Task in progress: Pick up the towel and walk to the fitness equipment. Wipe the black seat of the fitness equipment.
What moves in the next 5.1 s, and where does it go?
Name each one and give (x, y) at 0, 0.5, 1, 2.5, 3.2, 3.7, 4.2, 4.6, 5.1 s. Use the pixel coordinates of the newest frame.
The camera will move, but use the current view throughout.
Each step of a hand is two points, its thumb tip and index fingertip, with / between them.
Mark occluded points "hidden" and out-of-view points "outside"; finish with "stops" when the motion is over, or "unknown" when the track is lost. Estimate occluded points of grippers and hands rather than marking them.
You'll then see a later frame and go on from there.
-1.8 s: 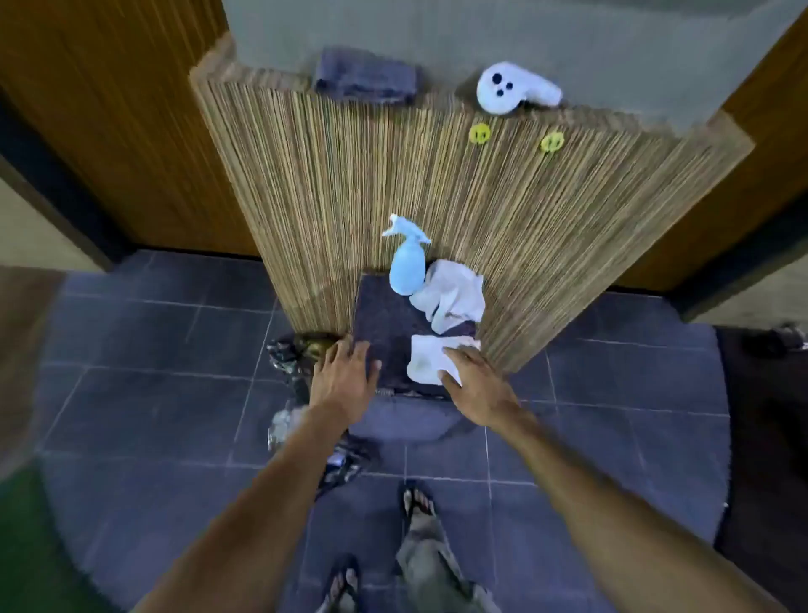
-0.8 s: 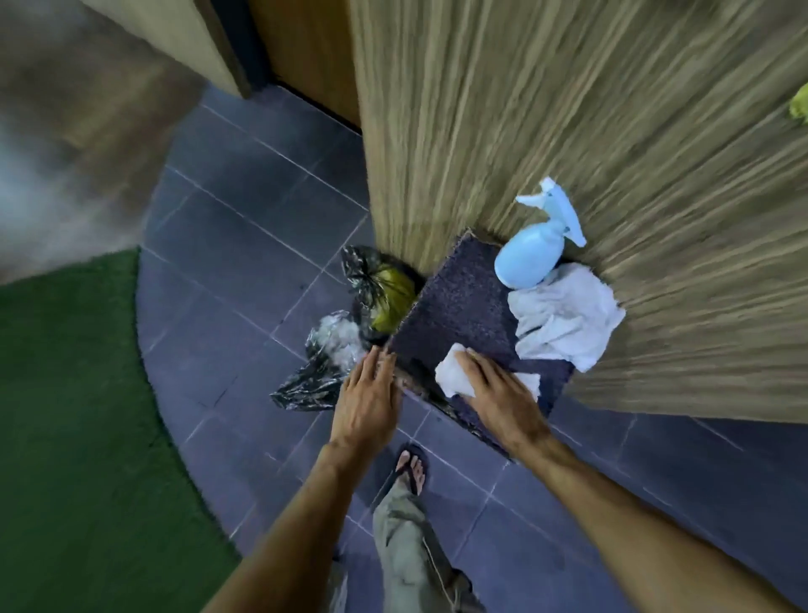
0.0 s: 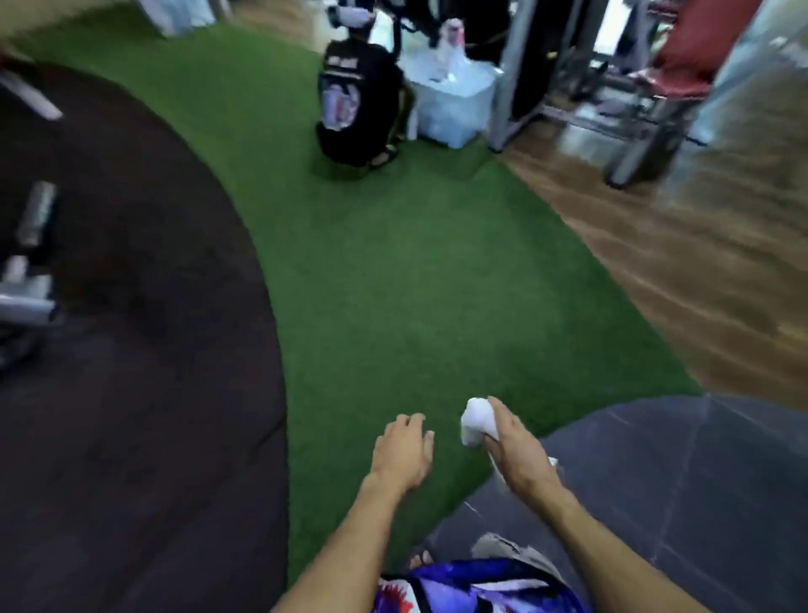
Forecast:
small white folded towel: (480, 426) (327, 294) (254, 203) (63, 66) outside outside outside outside outside
left hand: (431, 432)/(421, 420) (290, 309)/(286, 317) (222, 214)/(223, 224) (41, 72)/(44, 81) outside outside outside outside outside
right hand: (488, 436)/(493, 400) (322, 289)/(322, 274) (249, 198)/(251, 194) (58, 63)/(60, 64) outside outside outside outside outside

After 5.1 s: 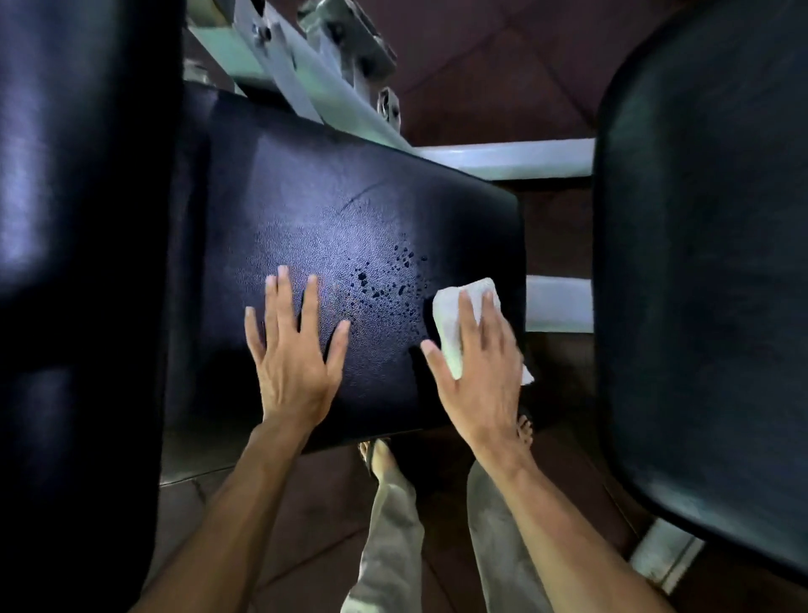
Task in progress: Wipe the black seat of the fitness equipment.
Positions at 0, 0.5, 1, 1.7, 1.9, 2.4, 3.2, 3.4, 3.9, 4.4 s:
small white folded towel: (472, 329) (497, 340) (472, 371) (495, 294) (449, 213) (489, 267) (398, 341) (344, 364) (387, 334) (379, 198)
left hand: (341, 325)/(309, 283) (342, 324)/(311, 279) (340, 322)/(311, 278) (341, 322)/(310, 279) (340, 322)/(309, 280) (335, 319)/(310, 278) (432, 338)/(414, 293) (356, 353)/(342, 309) (429, 333)/(417, 291) (424, 184)/(405, 159)
right hand: (429, 341)/(469, 292) (475, 315)/(503, 284) (445, 363)/(465, 323) (481, 265)/(505, 242) (428, 182)/(452, 163) (478, 235)/(499, 214) (480, 291)/(501, 262) (473, 296)/(499, 267) stops

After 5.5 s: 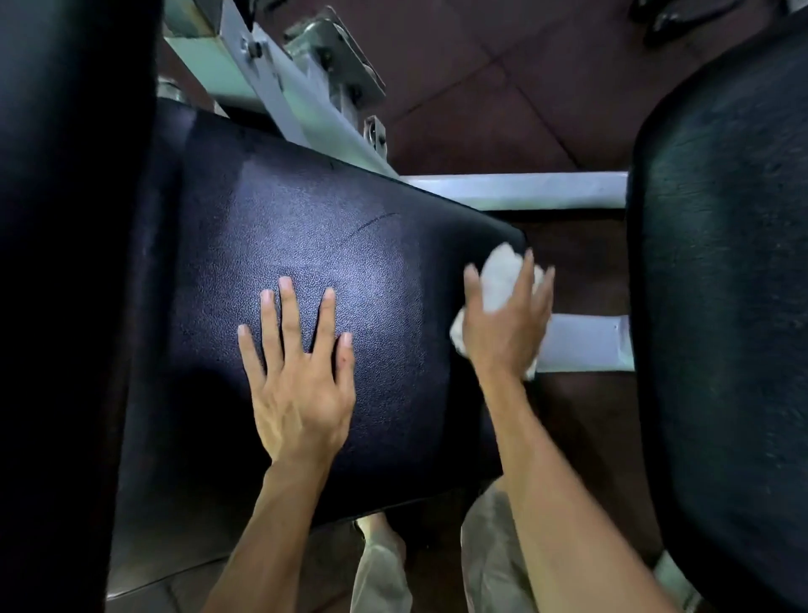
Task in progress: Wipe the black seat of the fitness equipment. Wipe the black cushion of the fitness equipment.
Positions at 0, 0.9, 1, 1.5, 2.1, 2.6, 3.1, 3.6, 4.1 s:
small white folded towel: (499, 307) (426, 395) (434, 403) (445, 412) outside outside hidden hidden outside
left hand: (341, 339)/(321, 295) (334, 337)/(319, 294) (335, 338)/(320, 295) (340, 373)/(323, 337) outside unknown
right hand: (470, 271)/(527, 255) (386, 398)/(418, 342) (396, 406)/(434, 347) (428, 415)/(442, 358) outside unknown

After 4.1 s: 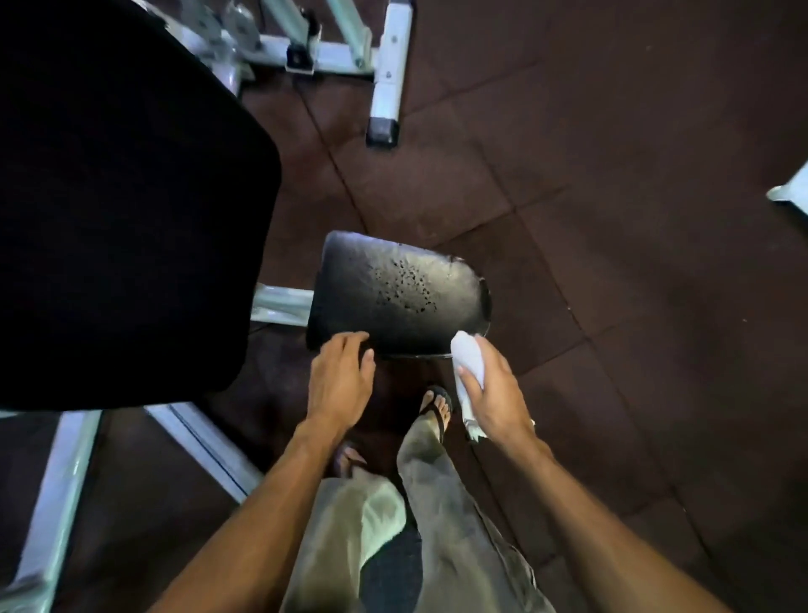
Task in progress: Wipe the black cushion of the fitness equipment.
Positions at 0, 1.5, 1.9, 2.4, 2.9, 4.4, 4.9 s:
small white folded towel: (471, 379) (448, 277) (455, 310) (392, 303) (390, 306) (343, 270) (380, 276)
left hand: (369, 353)/(363, 336) (358, 288)/(345, 262) (358, 288)/(344, 262) (357, 285)/(345, 262) (415, 308)/(405, 274) (361, 269)/(345, 243) (406, 285)/(397, 258)
right hand: (464, 368)/(478, 337) (432, 262)/(452, 248) (434, 299)/(450, 281) (411, 298)/(431, 277) (435, 291)/(449, 268) stops

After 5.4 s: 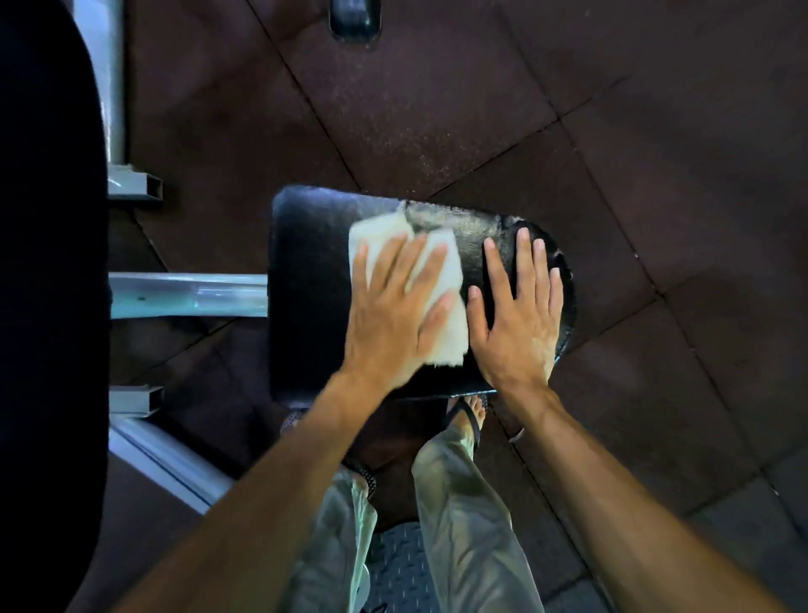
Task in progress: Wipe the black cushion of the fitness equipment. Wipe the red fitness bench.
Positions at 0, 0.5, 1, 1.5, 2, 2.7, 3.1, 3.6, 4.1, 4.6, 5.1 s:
small white folded towel: (408, 288) (397, 302) (432, 290) (440, 318) (460, 321) (504, 403) outside outside outside outside outside
left hand: (441, 294)/(432, 248) (429, 307)/(423, 261) (463, 289)/(456, 248) (362, 307)/(348, 258) (363, 307)/(347, 259) (390, 372)/(375, 323) outside outside outside outside outside
right hand: (479, 287)/(499, 242) (479, 287)/(499, 242) (517, 288)/(511, 244) (391, 321)/(430, 271) (422, 333)/(436, 277) (482, 417)/(491, 341) outside outside outside outside outside

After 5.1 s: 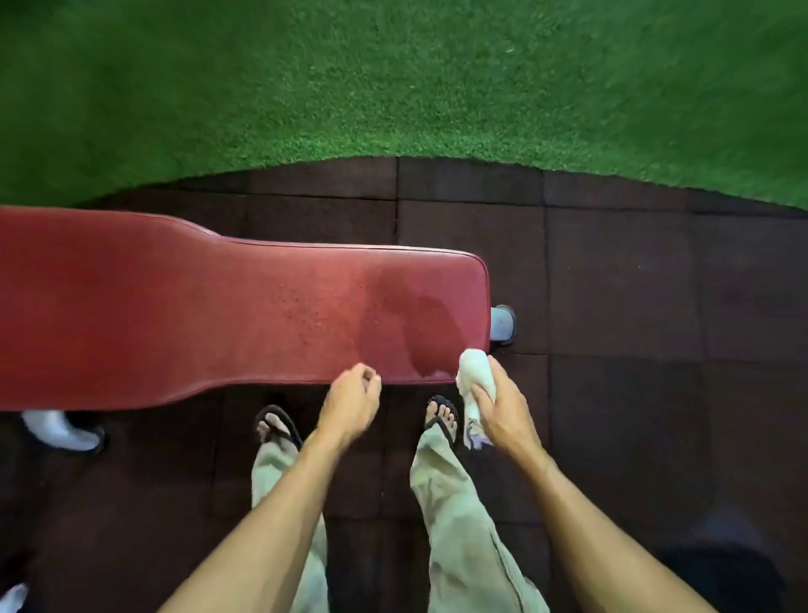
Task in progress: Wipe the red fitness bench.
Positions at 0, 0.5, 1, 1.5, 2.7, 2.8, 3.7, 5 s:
small white folded towel: (476, 392) (426, 334) (397, 332) (402, 338) (340, 321) (320, 286) (266, 306) (94, 350)
left hand: (376, 382)/(375, 384) (344, 316)/(328, 282) (340, 314)/(328, 281) (339, 315)/(328, 282) (359, 329)/(353, 300) (344, 286)/(333, 264) (287, 305)/(289, 281) (108, 357)/(123, 332)
right hand: (476, 387)/(478, 357) (399, 336)/(419, 311) (378, 337)/(385, 314) (384, 345)/(386, 322) (442, 314)/(456, 290) (439, 314)/(456, 291) (364, 319)/(375, 292) (237, 297)/(251, 269)

